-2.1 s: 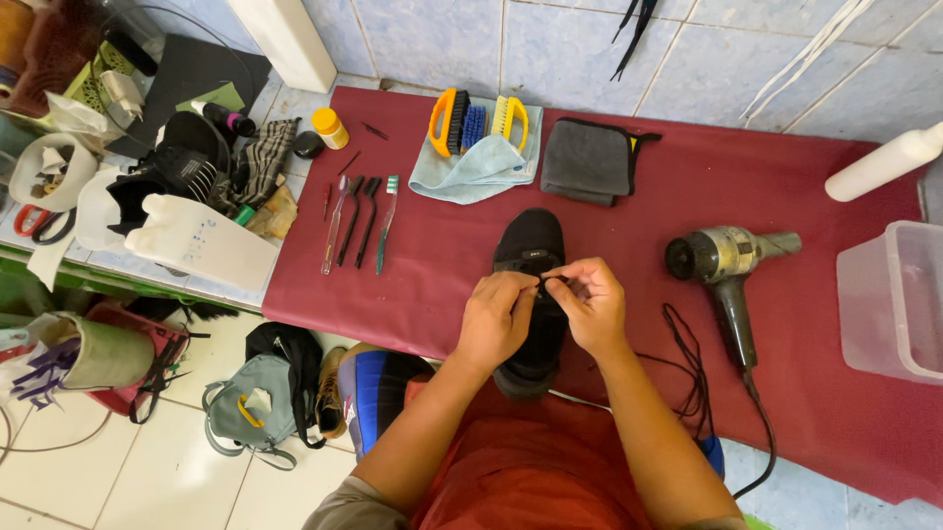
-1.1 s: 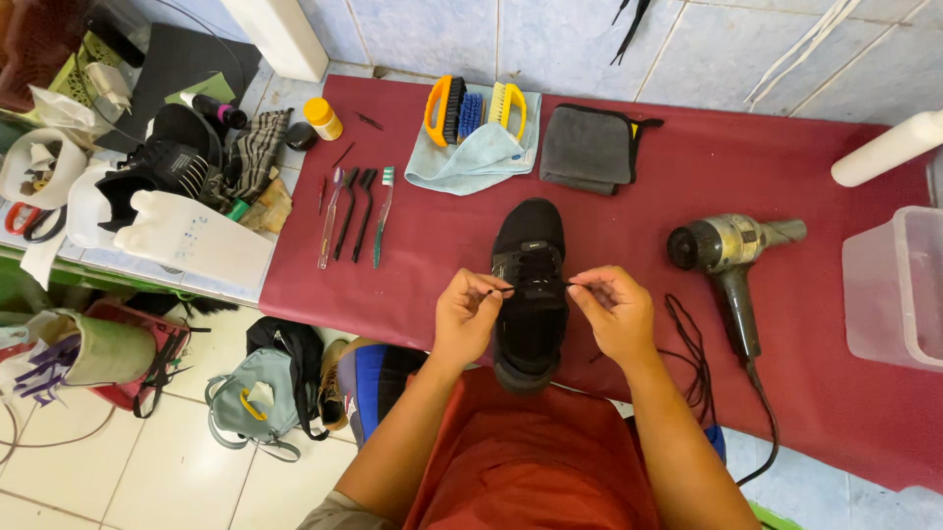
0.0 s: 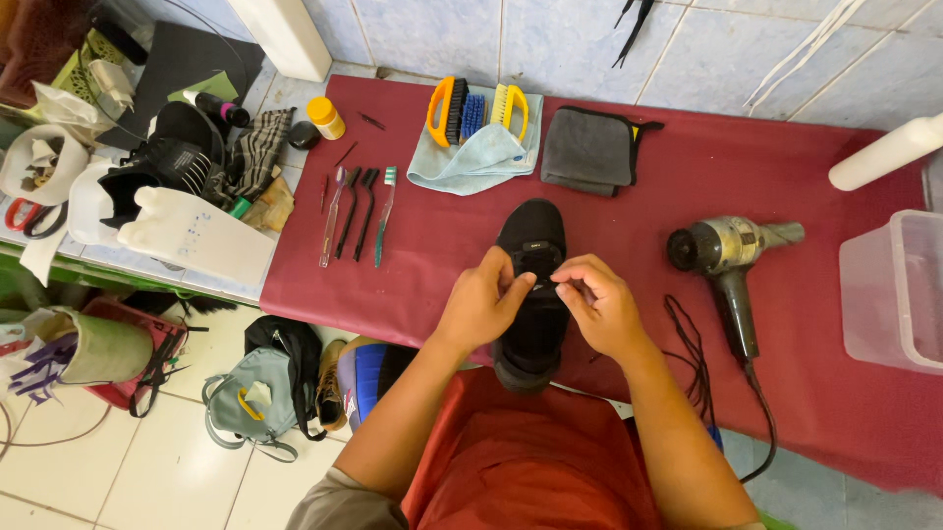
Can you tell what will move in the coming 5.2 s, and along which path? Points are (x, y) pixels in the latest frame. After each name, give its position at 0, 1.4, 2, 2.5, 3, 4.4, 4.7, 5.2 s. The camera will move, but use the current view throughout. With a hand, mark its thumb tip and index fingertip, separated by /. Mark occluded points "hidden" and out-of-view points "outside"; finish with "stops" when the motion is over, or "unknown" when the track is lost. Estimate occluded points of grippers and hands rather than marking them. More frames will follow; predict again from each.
black shoelace: (542, 281) (542, 282) (540, 277) (539, 269) (535, 265) (558, 281) (562, 272) (561, 266)
left hand: (528, 278)/(507, 285) (527, 284)/(532, 292) (516, 279)/(521, 288) (513, 271)/(514, 269) (473, 265)/(480, 257) (567, 287)/(572, 278) (559, 276)/(555, 270) (556, 268)/(556, 268)
right hand: (560, 284)/(553, 279) (555, 287)/(557, 280) (564, 286)/(566, 285) (564, 278)/(564, 272) (589, 275)/(586, 256) (567, 289)/(571, 285) (570, 277)/(570, 284) (565, 278)/(562, 284)

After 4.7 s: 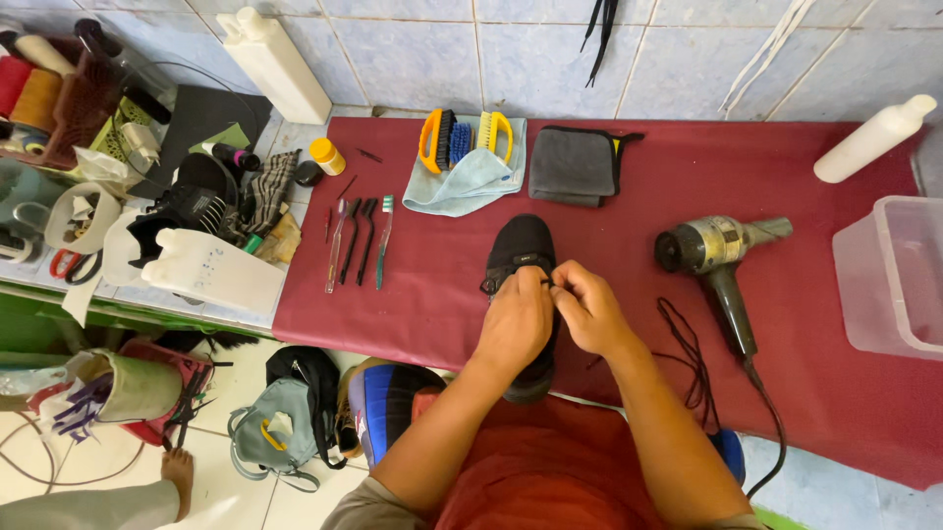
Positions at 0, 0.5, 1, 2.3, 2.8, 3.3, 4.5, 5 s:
black sneaker: (525, 306) (529, 308) (526, 307) (518, 307) (505, 307) (499, 309) (514, 307) (512, 307)
black shoelace: (547, 284) (543, 278) (540, 282) (489, 293) (467, 297) (481, 291) (525, 301) (515, 294)
left hand: (543, 288)/(539, 282) (536, 280)/(536, 279) (533, 292)/(535, 300) (441, 279)/(446, 306) (449, 301)/(452, 291) (473, 302)/(471, 290) (521, 307)/(522, 288) (477, 281)/(492, 288)
right hand: (556, 289)/(557, 295) (551, 290)/(548, 296) (549, 290)/(552, 296) (534, 317)/(531, 294) (470, 312)/(466, 285) (490, 290)/(485, 283) (539, 301)/(536, 300) (532, 285)/(528, 301)

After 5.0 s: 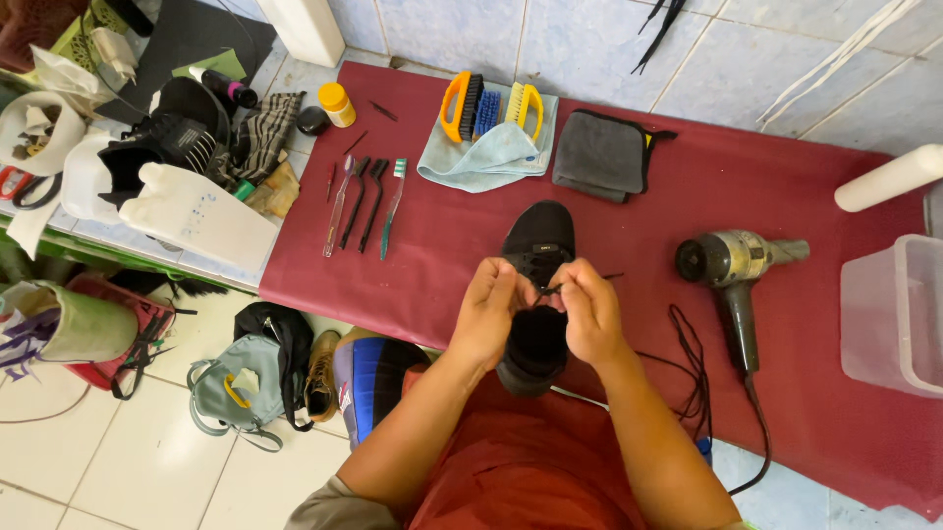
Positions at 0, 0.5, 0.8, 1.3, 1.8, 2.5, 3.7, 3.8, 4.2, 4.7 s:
black shoelace: (545, 286) (515, 274) (528, 278) (551, 277) (543, 289) (549, 275) (547, 274) (547, 274) (557, 272) (565, 260)
left hand: (505, 266)/(520, 275) (419, 240)/(401, 220) (409, 252)/(397, 232) (536, 294)/(532, 292) (496, 296)/(490, 296) (531, 338)/(539, 284) (515, 291)/(509, 295) (506, 293)/(498, 301) (529, 270)/(534, 278) (550, 258)/(559, 250)
right hand: (565, 279)/(557, 295) (556, 291)/(561, 268) (582, 296)/(575, 294) (585, 290)/(581, 292) (605, 306)/(601, 313) (559, 305)/(560, 282) (578, 312)/(579, 314) (587, 309)/(591, 317) (599, 290)/(592, 293) (574, 266)/(570, 247)

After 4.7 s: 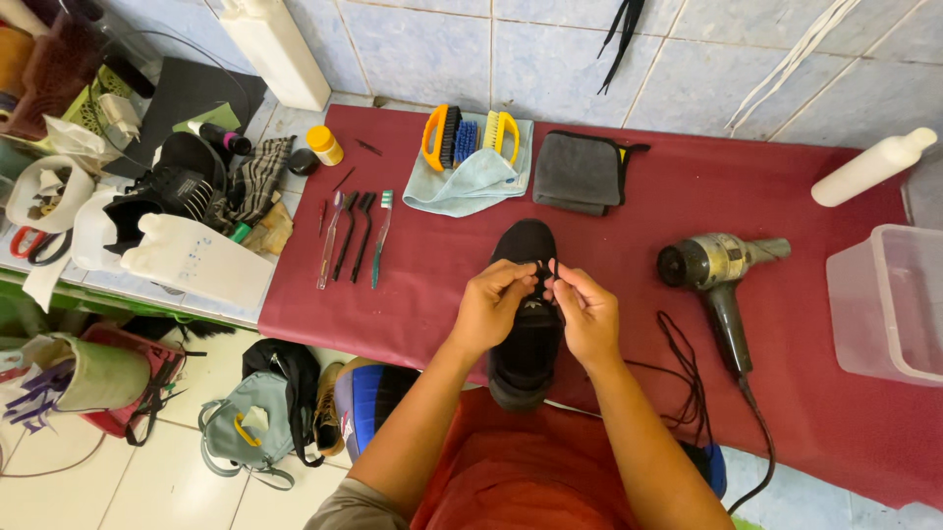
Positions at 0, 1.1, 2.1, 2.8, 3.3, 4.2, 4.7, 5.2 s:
left hand: (529, 276)/(536, 267) (544, 281)/(543, 273) (533, 271)/(533, 268) (534, 275)/(537, 273) (541, 282)/(539, 280) (538, 277)/(536, 274) (542, 281)/(544, 274) (537, 285)/(537, 286)
right hand: (554, 281)/(549, 264) (548, 277)/(541, 269) (544, 285)/(551, 262) (554, 278)/(552, 271) (545, 276)/(539, 247) (544, 292)/(539, 284) (545, 285)/(550, 279) (542, 278)/(549, 285)

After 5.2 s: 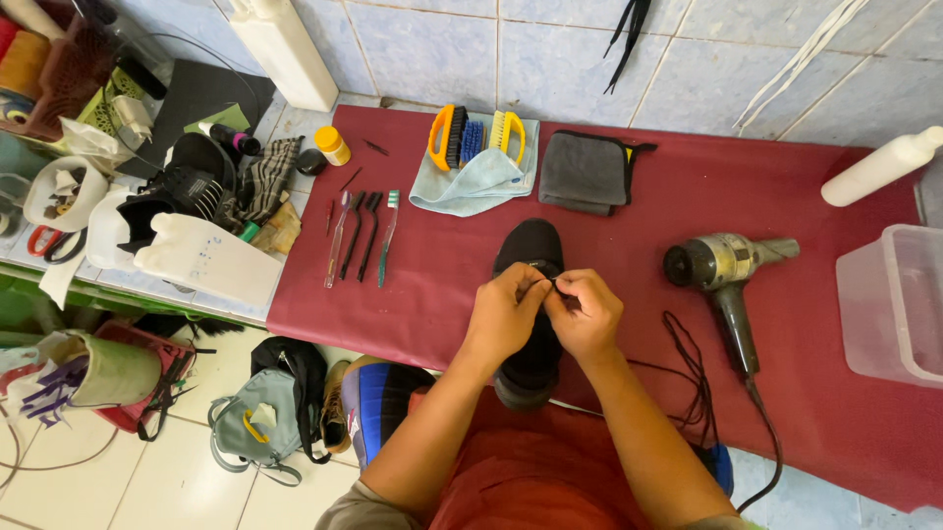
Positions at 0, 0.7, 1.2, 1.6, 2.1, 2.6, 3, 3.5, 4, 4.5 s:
left hand: (543, 284)/(542, 286) (536, 276)/(541, 262) (538, 277)/(542, 269) (539, 280)/(544, 275) (544, 284)/(551, 283) (542, 282)/(552, 287) (545, 284)/(554, 288) (546, 284)/(561, 290) (546, 284)/(554, 287) (543, 285)/(554, 287)
right hand: (548, 278)/(555, 285) (551, 281)/(547, 266) (551, 281)/(557, 271) (549, 284)/(555, 278) (554, 288)/(556, 283) (560, 287)/(558, 284) (561, 285)/(562, 272) (561, 291)/(560, 282) stops

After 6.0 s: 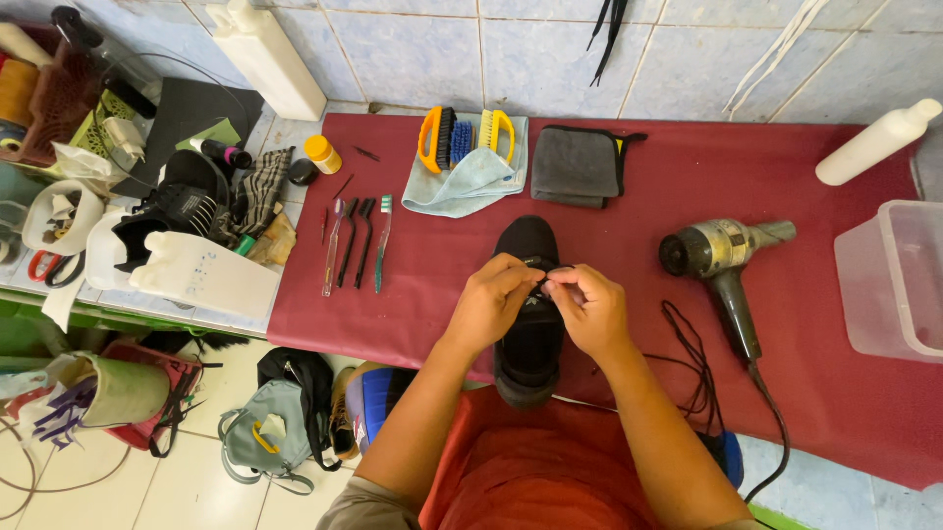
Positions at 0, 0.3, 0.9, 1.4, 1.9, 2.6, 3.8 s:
black shoelace: (544, 277) (544, 274) (537, 273) (537, 275) (528, 284) (521, 282) (531, 275)
left hand: (534, 278)/(544, 276) (531, 279)/(538, 271) (517, 273)/(522, 269) (512, 272)/(517, 267) (502, 300)/(502, 290) (506, 283)/(508, 283) (520, 288)/(528, 273)
right hand: (550, 282)/(551, 278) (551, 280)/(552, 279) (553, 279)/(552, 280) (557, 282)/(558, 282) (554, 286)/(554, 285) (533, 291)/(532, 281) (544, 276)/(544, 268)

